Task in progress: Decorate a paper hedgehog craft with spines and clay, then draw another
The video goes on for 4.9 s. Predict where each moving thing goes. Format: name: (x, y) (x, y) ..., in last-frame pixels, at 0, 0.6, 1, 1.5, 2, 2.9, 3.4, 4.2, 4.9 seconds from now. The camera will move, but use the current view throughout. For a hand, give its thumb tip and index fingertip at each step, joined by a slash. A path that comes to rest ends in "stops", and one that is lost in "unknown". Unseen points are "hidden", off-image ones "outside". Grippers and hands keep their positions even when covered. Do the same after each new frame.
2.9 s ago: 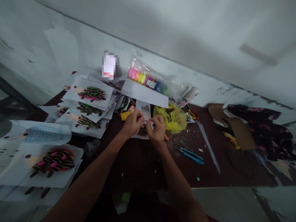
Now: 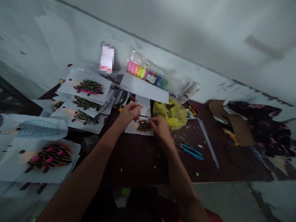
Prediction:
small clear bag of pale pink clay: (137, 115) (137, 115) (138, 115) (137, 116) (137, 116) (141, 118) (140, 119) (138, 122) (139, 124)
left hand: (143, 106)/(142, 108) (142, 108)/(142, 109) (144, 107)/(142, 110) (143, 108)/(142, 110) (143, 108)/(142, 110) (149, 122)/(148, 117) (149, 120)/(149, 117) (151, 120)/(154, 117) (149, 123)/(154, 119)
right hand: (149, 120)/(147, 121) (149, 122)/(148, 122) (149, 122)/(147, 122) (150, 122)/(147, 120) (149, 123)/(147, 119) (149, 118)/(149, 118) (153, 114)/(151, 118) (146, 117)/(148, 109) (147, 117)/(150, 106)

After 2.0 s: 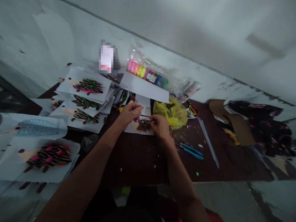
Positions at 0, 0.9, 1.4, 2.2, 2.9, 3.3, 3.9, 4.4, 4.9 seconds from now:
small clear bag of pale pink clay: (137, 115) (141, 117) (140, 119) (138, 122) (139, 123) (138, 121) hidden hidden hidden
left hand: (143, 107)/(142, 109) (149, 121)/(148, 116) (150, 120)/(149, 117) (151, 119)/(154, 116) (149, 122)/(154, 119) (149, 117)/(151, 113) (144, 117)/(146, 110) stops
right hand: (150, 122)/(147, 118) (149, 117)/(149, 117) (153, 113)/(151, 117) (146, 117)/(148, 108) (147, 116)/(150, 105) (148, 116)/(152, 112) (151, 117)/(148, 118) (149, 121)/(146, 121) (149, 120)/(147, 121)

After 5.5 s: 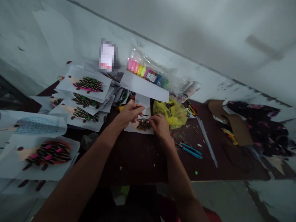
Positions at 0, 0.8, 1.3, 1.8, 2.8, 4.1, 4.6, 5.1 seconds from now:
small clear bag of pale pink clay: hidden (147, 115) (145, 115) (145, 116) (144, 116) (136, 110) stops
left hand: (145, 107)/(144, 109) (147, 117)/(150, 112) (147, 113)/(146, 114) (145, 118)/(147, 114) (146, 115)/(145, 117) (141, 98)/(140, 106) stops

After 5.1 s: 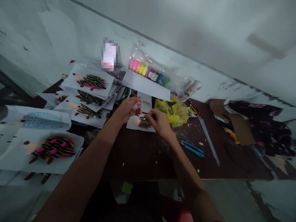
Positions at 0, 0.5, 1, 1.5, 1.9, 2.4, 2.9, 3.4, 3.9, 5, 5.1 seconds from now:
thin dark twig: (145, 113) (145, 118) (144, 119) hidden hidden hidden hidden hidden hidden hidden hidden
left hand: (143, 96)/(141, 103) (142, 97)/(141, 103) (142, 97)/(141, 102) (142, 100)/(141, 102) (143, 100)/(141, 102) (144, 102)/(142, 104) (138, 110)/(138, 112) (138, 110)/(139, 112) (139, 110)/(140, 112) (143, 123)/(143, 121) (144, 124)/(143, 121)
right hand: (147, 115)/(148, 119) (147, 118)/(148, 123) (145, 122)/(143, 121) (146, 119)/(143, 120) (138, 121)/(137, 122) (142, 119)/(141, 122) (143, 120)/(142, 123) (147, 123)/(145, 122) (146, 123)/(145, 124) (147, 122)/(148, 123) (147, 122)/(148, 123)

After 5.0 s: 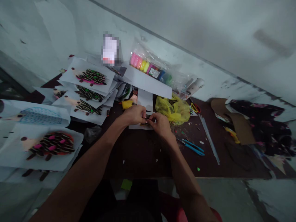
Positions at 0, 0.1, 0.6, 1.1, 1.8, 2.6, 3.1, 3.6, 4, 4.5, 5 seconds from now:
left hand: (144, 121)/(143, 118) (144, 121)/(144, 119) (145, 121)/(144, 119) (146, 120)/(146, 119) (145, 119)/(156, 116) (153, 116)/(152, 118) (151, 115)/(150, 113) (151, 115)/(145, 120) (147, 110)/(142, 115) (147, 110)/(143, 115) (149, 112)/(154, 110)
right hand: (148, 120)/(148, 121) (148, 120)/(148, 121) (147, 120)/(148, 122) (148, 119)/(146, 120) (152, 112)/(154, 106) (153, 112)/(155, 105) (155, 112)/(155, 110) (149, 115)/(150, 117) (148, 122)/(147, 122) (148, 120)/(146, 121) (149, 113)/(149, 118)

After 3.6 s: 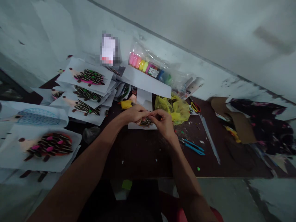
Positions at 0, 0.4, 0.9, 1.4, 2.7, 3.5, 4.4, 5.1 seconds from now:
small clear bag of pale pink clay: hidden hidden hidden (145, 114) (148, 113) (149, 113) (146, 107) (138, 103)
left hand: (151, 114)/(144, 120) (146, 109)/(141, 115) (147, 110)/(142, 115) (148, 112)/(153, 109) (147, 113)/(147, 114) (149, 112)/(148, 114) (145, 104)/(140, 103) (138, 100)/(139, 97)
right hand: (148, 115)/(149, 116) (148, 122)/(147, 122) (147, 120)/(145, 121) (148, 113)/(148, 118) (149, 114)/(147, 112) (150, 114)/(148, 114) (155, 109)/(156, 115) (157, 107)/(158, 119)

